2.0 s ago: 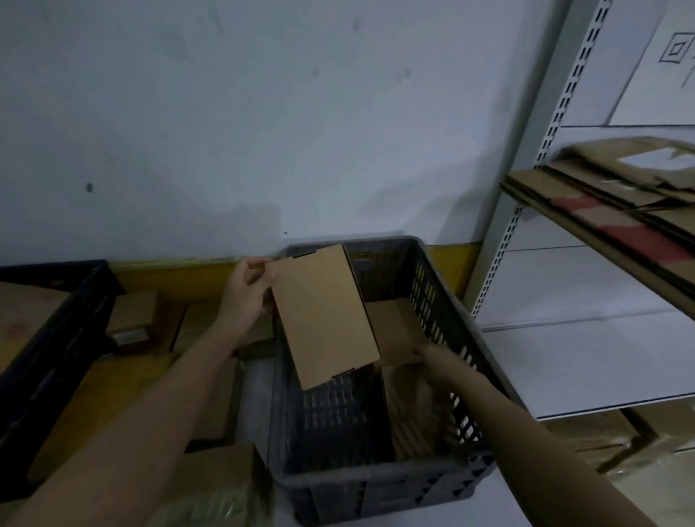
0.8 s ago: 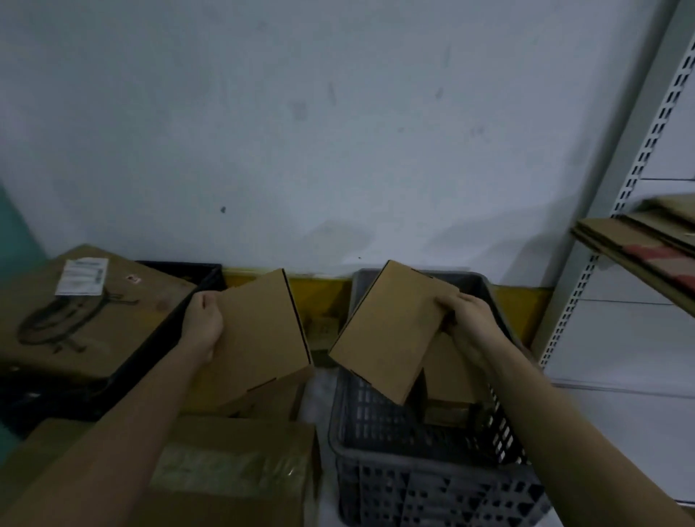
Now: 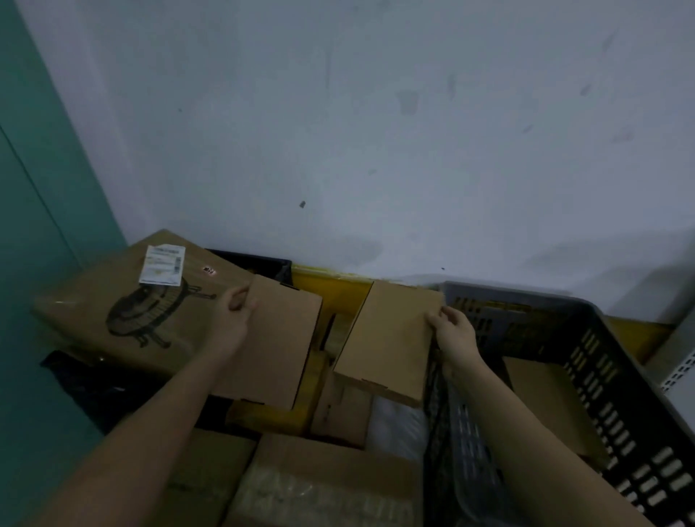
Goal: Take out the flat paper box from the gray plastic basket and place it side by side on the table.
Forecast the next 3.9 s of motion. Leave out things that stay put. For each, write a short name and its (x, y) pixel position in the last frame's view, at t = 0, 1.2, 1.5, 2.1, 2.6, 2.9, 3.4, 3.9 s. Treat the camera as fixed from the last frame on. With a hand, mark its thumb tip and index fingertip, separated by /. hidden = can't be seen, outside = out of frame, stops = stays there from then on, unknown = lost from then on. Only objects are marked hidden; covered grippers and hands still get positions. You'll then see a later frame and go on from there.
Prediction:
flat brown paper box: (269, 342) (259, 378) hidden hidden hidden hidden hidden hidden
flat brown paper box: (389, 340) (316, 365) (282, 375) stops
small thick brown cardboard box: (552, 407) (552, 407) (552, 407) (552, 407) (552, 407) (552, 407) (535, 399) (517, 411)
left hand: (253, 295)/(249, 283) (246, 329)/(253, 313) (242, 327)/(246, 311) (235, 332)/(241, 316) (336, 333)/(338, 317) (440, 331)/(436, 313) (519, 382)/(499, 366) (524, 423)/(507, 427)
right hand: (430, 312)/(441, 309) (345, 344)/(356, 344) (311, 345)/(320, 342) (311, 344)/(321, 344) (357, 328)/(361, 326) (448, 328)/(449, 322) (553, 386)/(565, 378) (552, 420)/(557, 424)

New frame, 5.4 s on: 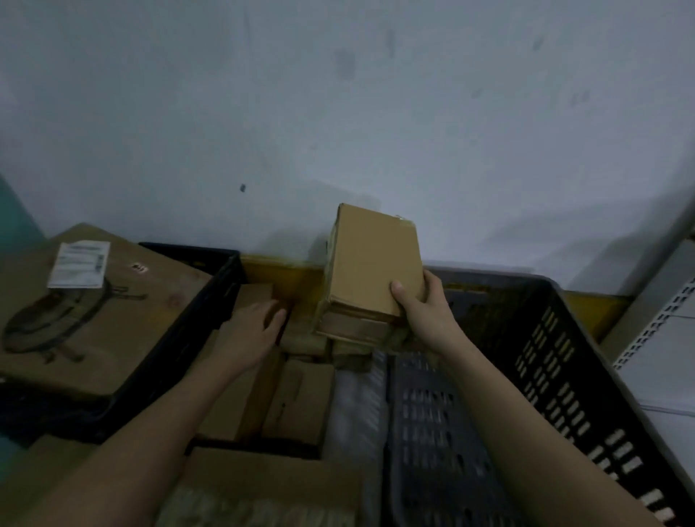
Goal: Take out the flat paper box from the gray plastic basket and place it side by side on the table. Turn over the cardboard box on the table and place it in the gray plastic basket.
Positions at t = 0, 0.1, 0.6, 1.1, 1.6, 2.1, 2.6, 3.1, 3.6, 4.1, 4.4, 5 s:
small thick brown cardboard box: (371, 269) (344, 279) (296, 372) (287, 394) (277, 395) stops
cardboard box with wide yellowish tape: (249, 520) (249, 520) (249, 520) (249, 520) (249, 520) outside outside outside (237, 372) (212, 369) (206, 307) (281, 298)
left hand: (285, 310)/(277, 301) (260, 332)/(256, 322) (222, 383)/(226, 357) (209, 391)/(214, 362) (179, 433)/(180, 395) outside/(120, 520) outside (65, 429)/(111, 403) (98, 388)/(151, 331) (62, 462)/(110, 313) outside/(119, 302) (191, 438)/(166, 329)
right hand: (397, 279)/(420, 266) (363, 289)/(389, 274) (298, 380)/(332, 366) (292, 403)/(313, 388) (277, 402)/(291, 386) (265, 499)/(277, 474) outside/(279, 518) (255, 511)/(288, 497) (259, 412)/(293, 416) (258, 344)/(278, 326) (207, 435)/(266, 336) (276, 392)/(273, 368)

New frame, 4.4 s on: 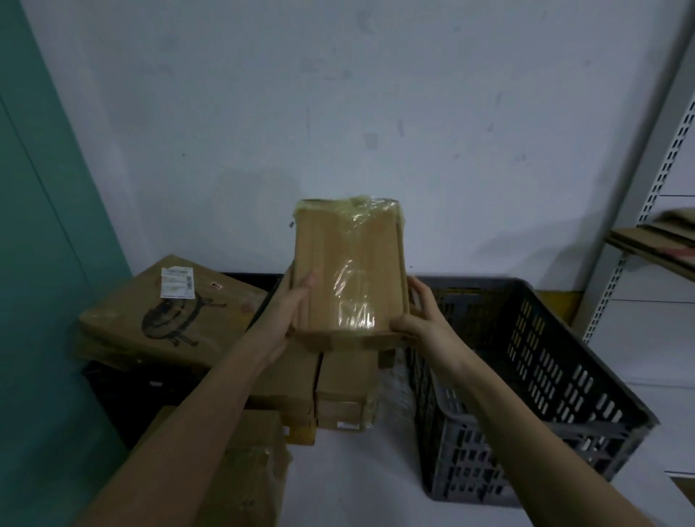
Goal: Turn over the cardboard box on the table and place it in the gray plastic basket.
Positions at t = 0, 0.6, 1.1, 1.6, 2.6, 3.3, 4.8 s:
cardboard box with wide yellowish tape: (350, 274) (388, 270) (403, 255) (470, 260) (460, 337) (447, 336) (468, 334)
left hand: (325, 273)/(318, 264) (362, 336)/(337, 282) (404, 305)/(370, 275) (461, 297)/(439, 268) (438, 320)/(428, 303) (433, 324)/(418, 305) (329, 336)/(311, 327)
right hand: (385, 321)/(398, 279) (425, 290)/(407, 294) (439, 322)/(451, 274) (507, 298)/(517, 276) (479, 337)/(492, 339) (467, 332)/(484, 332) (375, 319)/(372, 313)

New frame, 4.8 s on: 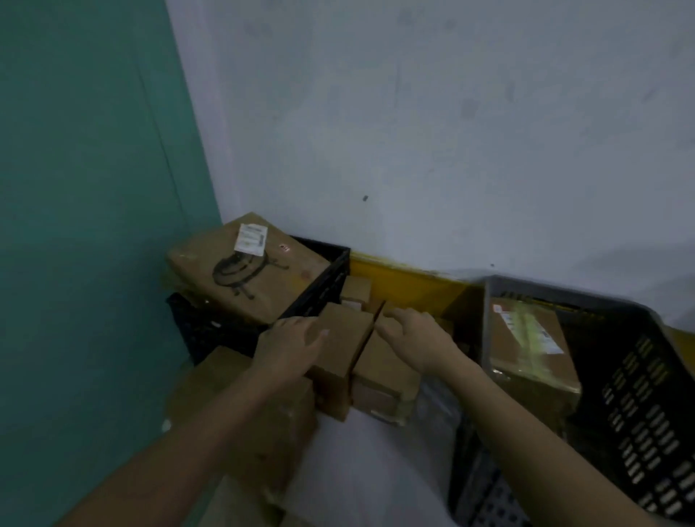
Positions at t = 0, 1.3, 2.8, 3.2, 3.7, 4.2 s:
large taped cardboard box with two white labels: (244, 418) (211, 446) (358, 335) (369, 290) (388, 278) (463, 278)
left hand: (326, 329)/(316, 315) (152, 407)/(136, 409) (240, 367)/(268, 318) (276, 304)/(287, 264) (323, 250)/(326, 245) (371, 242)/(388, 243)
right hand: (376, 322)/(382, 314) (229, 426)/(242, 431) (406, 418)/(445, 384) (385, 341)/(430, 316) (401, 299)/(430, 296) (514, 289)/(525, 287)

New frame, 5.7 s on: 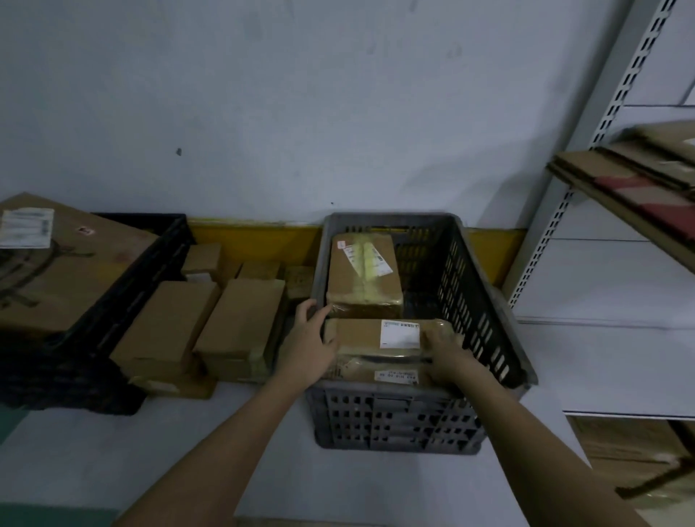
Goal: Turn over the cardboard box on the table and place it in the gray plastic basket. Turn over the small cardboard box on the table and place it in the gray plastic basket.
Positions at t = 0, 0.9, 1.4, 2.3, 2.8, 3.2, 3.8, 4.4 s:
flat brown paper box: (168, 322) (168, 322) (168, 322) (168, 322) (164, 323) (152, 274) (198, 230) (219, 219)
left hand: (336, 335)/(330, 304) (340, 331)/(332, 311) (217, 319)/(217, 306) (186, 294)/(177, 280) (165, 294)/(149, 280) (150, 244)/(147, 239) (165, 237)/(172, 208) (199, 233)/(181, 205)
right hand: (420, 364)/(429, 328) (421, 349)/(422, 342) (303, 292)/(300, 281) (199, 289)/(213, 282) (199, 290)/(205, 286) (195, 241)/(206, 239) (247, 234)/(246, 229) (264, 237)/(265, 227)

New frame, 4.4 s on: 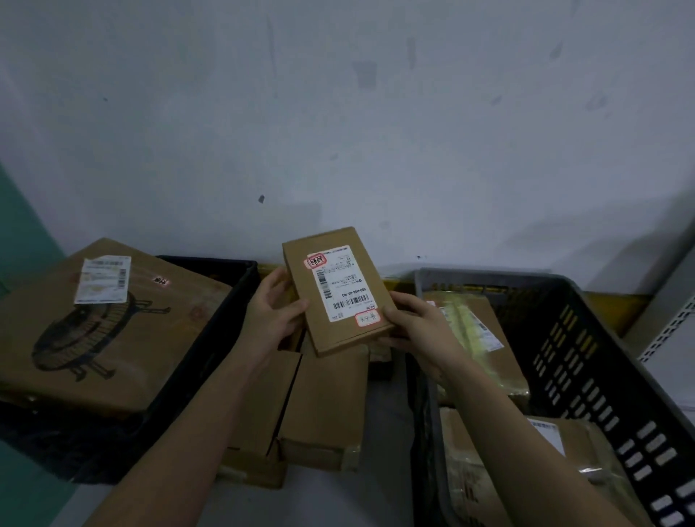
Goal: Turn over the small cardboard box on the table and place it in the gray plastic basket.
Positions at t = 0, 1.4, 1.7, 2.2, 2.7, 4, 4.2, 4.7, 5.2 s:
flat brown paper box: (261, 404) (261, 404) (261, 404) (261, 404) (261, 404) (258, 391) (257, 390) (243, 352) (295, 333)
flat brown paper box: (338, 288) (471, 281) (485, 320) (470, 314) (471, 310) (439, 326) stops
left hand: (308, 299)/(286, 264) (415, 309)/(403, 293) (442, 351)/(417, 312) (443, 338)/(424, 309) (440, 336)/(423, 308) (228, 431)/(205, 414) (223, 420)/(210, 414) (210, 389)/(194, 368) (286, 412)/(281, 370)
right hand: (385, 309)/(381, 294) (507, 312)/(509, 298) (530, 341)/(530, 326) (474, 352)/(480, 326) (473, 349)/(478, 324) (286, 423)/(305, 387) (285, 430)/(302, 388) (289, 403)/(294, 389) (298, 355)/(306, 346)

